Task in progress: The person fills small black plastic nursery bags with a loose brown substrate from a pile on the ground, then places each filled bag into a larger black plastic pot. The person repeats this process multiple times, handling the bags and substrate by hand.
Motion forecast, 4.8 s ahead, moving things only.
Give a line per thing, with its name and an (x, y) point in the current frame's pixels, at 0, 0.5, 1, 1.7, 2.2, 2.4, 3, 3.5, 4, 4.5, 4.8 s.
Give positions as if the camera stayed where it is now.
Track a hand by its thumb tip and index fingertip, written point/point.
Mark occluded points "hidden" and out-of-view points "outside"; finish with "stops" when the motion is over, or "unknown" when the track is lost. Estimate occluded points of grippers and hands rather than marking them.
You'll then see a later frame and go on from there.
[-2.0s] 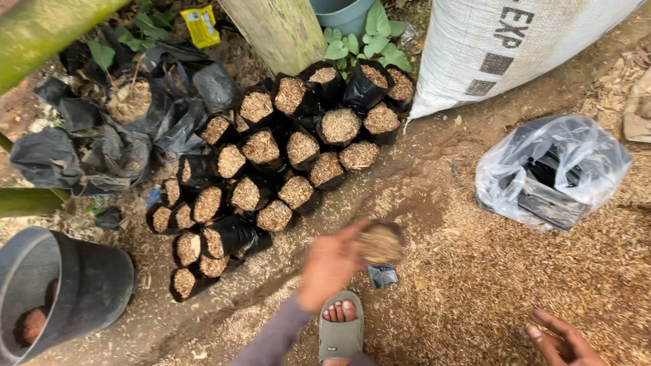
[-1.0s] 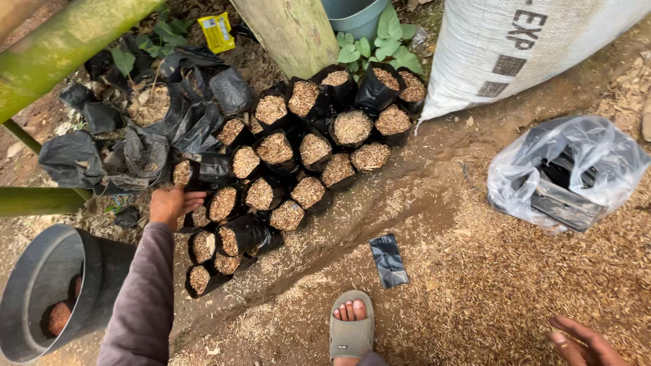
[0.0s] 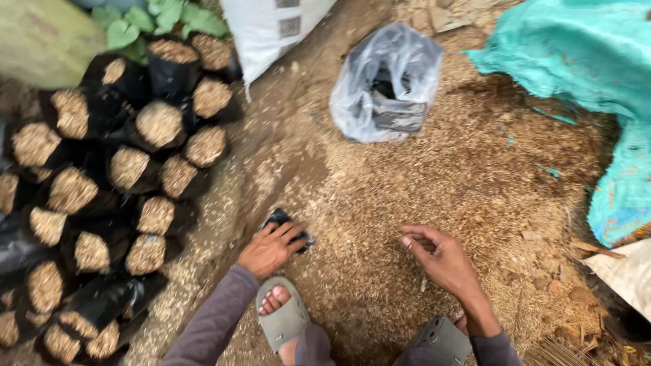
empty black nursery bag: (288, 230) (381, 208) (401, 215) (414, 224) (395, 211) (388, 212) (390, 223) (309, 198) (384, 215) (386, 224) (415, 222)
empty black nursery bag: hidden hidden hidden hidden hidden hidden (416, 214) (408, 201) (398, 184) stops
left hand: (285, 249)/(301, 238) (370, 217)/(369, 219) (393, 223)/(399, 220) (405, 260)/(397, 216) (389, 236)/(390, 224) (374, 219)/(384, 217) (379, 236)/(389, 228) (312, 205)/(304, 185) (390, 243)/(379, 201) (379, 229)/(387, 229) (302, 200)/(321, 190)
right hand: (408, 244)/(403, 233) (375, 238)/(382, 218) (401, 232)/(400, 226) (421, 223)/(412, 226) (382, 239)/(396, 218) (367, 258)/(384, 217) (428, 220)/(424, 219) (371, 224)/(376, 210) (387, 229)/(386, 222) (394, 222)/(387, 219) (427, 215)/(420, 205)

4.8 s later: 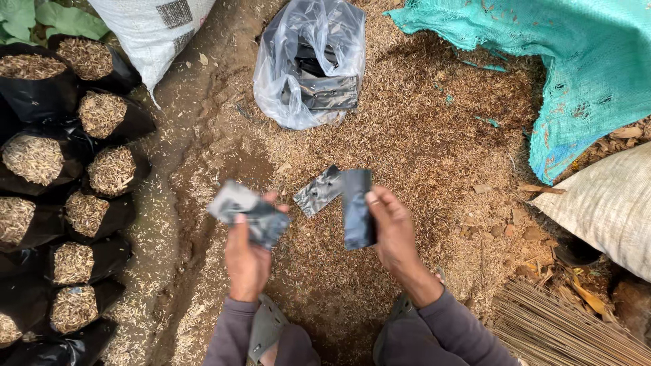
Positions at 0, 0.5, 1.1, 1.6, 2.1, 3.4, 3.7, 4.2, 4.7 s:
empty black nursery bag: (357, 208) (274, 208) (315, 211) (356, 201) (328, 220) (335, 205) (332, 203) (328, 212) (334, 216)
empty black nursery bag: (249, 213) (263, 249) stops
empty black nursery bag: hidden hidden hidden (288, 214) (242, 245) stops
left hand: (238, 212)/(257, 196) (286, 219)/(274, 197) (303, 214)/(329, 198) (282, 222)/(303, 218) (320, 244)/(303, 214) (342, 239)/(339, 212) (342, 237)/(336, 205) (319, 222)/(321, 241) (313, 221)/(317, 230)
right hand: (369, 196)/(362, 188) (306, 240)/(299, 232) (331, 220)/(325, 223) (371, 199)/(355, 197) (331, 223)/(334, 223) (345, 220)/(338, 216) (341, 220)/(331, 219) (331, 230)/(329, 227) (348, 212)/(339, 216)

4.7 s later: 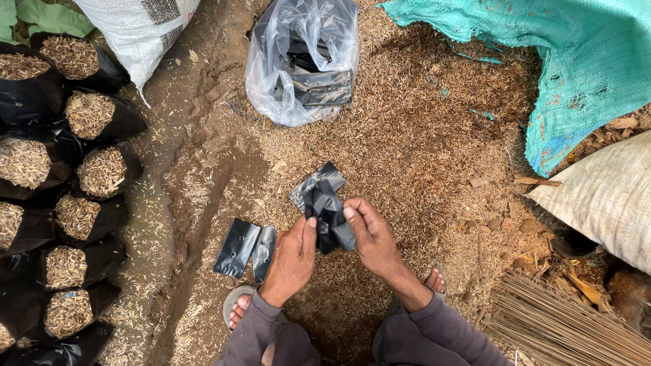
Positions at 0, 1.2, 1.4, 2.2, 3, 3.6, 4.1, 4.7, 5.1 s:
empty black nursery bag: (332, 216) (365, 185) (389, 177) (367, 197) (357, 203) (351, 213) (360, 218) (345, 205) (340, 200)
empty black nursery bag: (315, 184) (315, 184) (323, 178) (270, 193) stops
empty black nursery bag: hidden (298, 201) (294, 192) (273, 222) stops
left hand: (311, 221)/(315, 230) (314, 215)/(311, 203) (327, 218)/(331, 188) (348, 209)/(347, 202) (349, 221)/(331, 229) (334, 223)/(329, 203) (341, 226)/(335, 201) (333, 218)/(329, 204) (328, 208)/(325, 193)
right hand: (346, 211)/(337, 216) (376, 186)/(372, 190) (402, 180)/(398, 180) (364, 220)/(369, 217) (372, 210)/(365, 212) (378, 216)/(376, 207) (385, 218)/(380, 202) (368, 218)/(364, 196) (361, 224)/(347, 217)

